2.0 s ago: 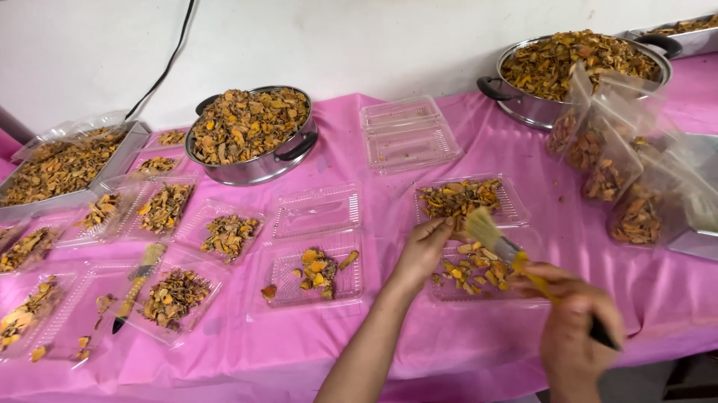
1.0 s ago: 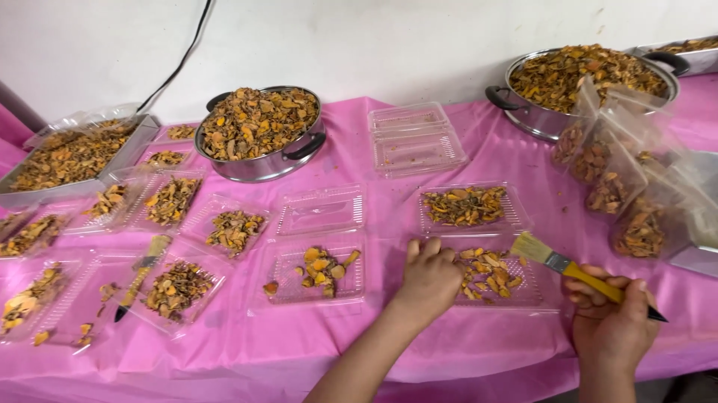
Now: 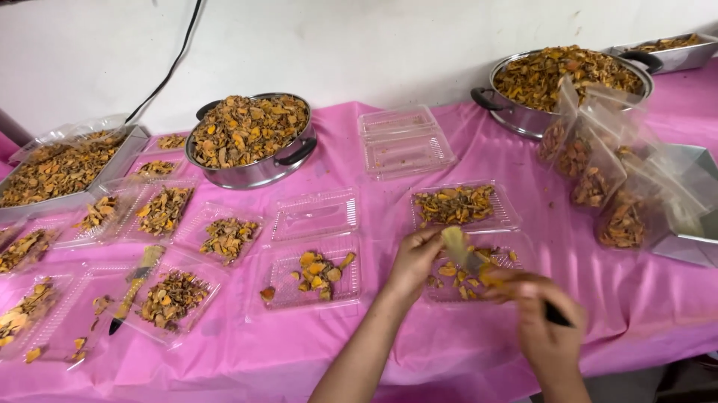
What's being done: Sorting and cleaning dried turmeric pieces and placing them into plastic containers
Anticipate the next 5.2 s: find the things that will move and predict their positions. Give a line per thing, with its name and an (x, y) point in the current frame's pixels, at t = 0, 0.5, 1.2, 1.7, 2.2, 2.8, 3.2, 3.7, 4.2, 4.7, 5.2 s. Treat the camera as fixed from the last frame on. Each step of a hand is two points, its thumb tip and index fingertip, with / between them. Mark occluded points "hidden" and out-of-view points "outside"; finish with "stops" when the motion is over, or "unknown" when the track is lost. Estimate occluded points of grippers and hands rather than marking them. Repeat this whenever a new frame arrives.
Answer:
yellow-handled brush: (497, 276) (564, 266) (566, 265) (555, 262) (506, 286) (571, 279) (573, 280) (574, 279) (572, 280) (569, 278) (516, 287)
dried turmeric piece: (442, 235) (371, 233) hidden hidden hidden hidden hidden hidden hidden hidden hidden
dried turmeric piece: hidden hidden hidden (446, 225) (459, 230) (455, 233) (449, 230) (428, 216) hidden hidden hidden
left hand: (446, 236)/(455, 229) (372, 238)/(375, 227) (413, 241)/(402, 242) (440, 224)/(447, 227) (455, 233)/(459, 234) (459, 242)/(457, 224) (452, 229)/(453, 236) (435, 219)/(419, 246) (452, 242)/(442, 230) (459, 256)/(455, 267) (459, 242)/(468, 234)
right hand: (523, 287)/(499, 291) (613, 259)/(589, 274) (619, 265)/(593, 267) (600, 263)/(580, 272) (532, 277)/(513, 291) (616, 275)/(595, 286) (615, 276)/(596, 288) (614, 276)/(594, 286) (612, 277)/(594, 286) (618, 282)/(591, 292) (558, 287)/(534, 292)

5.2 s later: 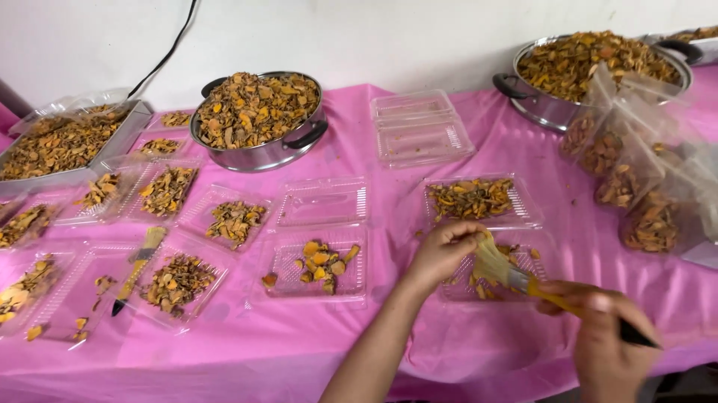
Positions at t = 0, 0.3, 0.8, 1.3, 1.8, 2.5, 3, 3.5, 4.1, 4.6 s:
yellow-handled brush: (545, 292) (575, 296) (597, 275) (591, 281) (592, 285) (560, 304) (575, 290) (600, 279) (598, 285) (596, 289)
left hand: (479, 240)/(489, 231) (480, 243)/(495, 238) (339, 256)/(341, 252) (484, 295)/(474, 291) (466, 282)/(476, 283) (491, 254)/(498, 240) (485, 247)/(492, 237) (384, 260)/(384, 231) (431, 263)/(429, 237) (477, 264)/(489, 263)
right hand: (594, 295)/(564, 299) (646, 334)/(608, 320) (653, 272)/(625, 278) (638, 274)/(615, 286) (637, 278)/(608, 287) (582, 301)/(558, 299) (606, 297)/(584, 291) (653, 277)/(630, 285) (649, 283)/(629, 292) (642, 286)/(619, 297)

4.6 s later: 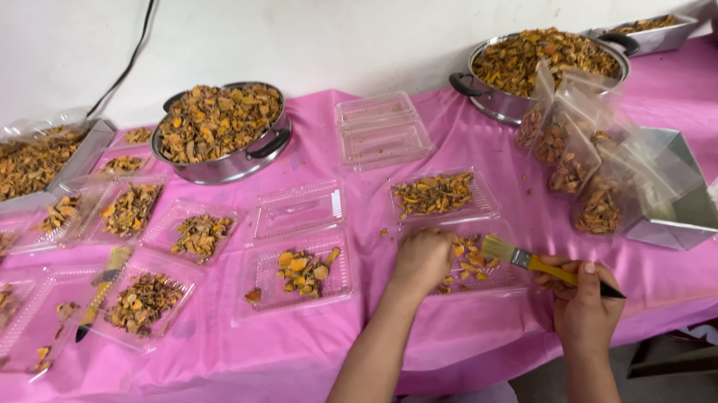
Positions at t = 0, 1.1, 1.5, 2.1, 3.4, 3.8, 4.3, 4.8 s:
yellow-handled brush: (544, 266) (514, 274) (534, 267) (527, 267) (557, 261) (546, 262) (518, 282) (568, 255)
left hand: (438, 252)/(450, 251) (460, 239)/(459, 243) (468, 242)/(474, 235) (458, 226)/(462, 213) (446, 248)/(455, 238) (461, 231)/(447, 247) (458, 224)/(465, 227) (337, 247)/(344, 235)
right hand: (584, 260)/(565, 273) (550, 280)/(534, 285) (581, 284)/(562, 277) (567, 277)/(549, 278) (604, 254)/(582, 263) (600, 278)/(572, 275) (548, 272)/(523, 281) (617, 246)/(594, 260)

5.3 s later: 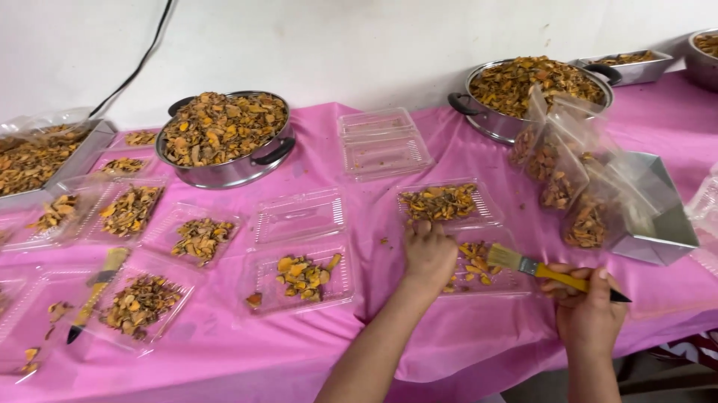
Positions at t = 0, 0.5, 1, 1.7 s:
yellow-handled brush: (550, 273) (508, 273) (532, 263) (552, 269)
left hand: (446, 255)/(445, 245) (459, 239)/(468, 240) (455, 227)/(467, 231) (462, 263)/(449, 250)
right hand: (597, 267)/(574, 276) (540, 287)/(514, 290) (583, 289)/(558, 282) (598, 263)/(577, 272)

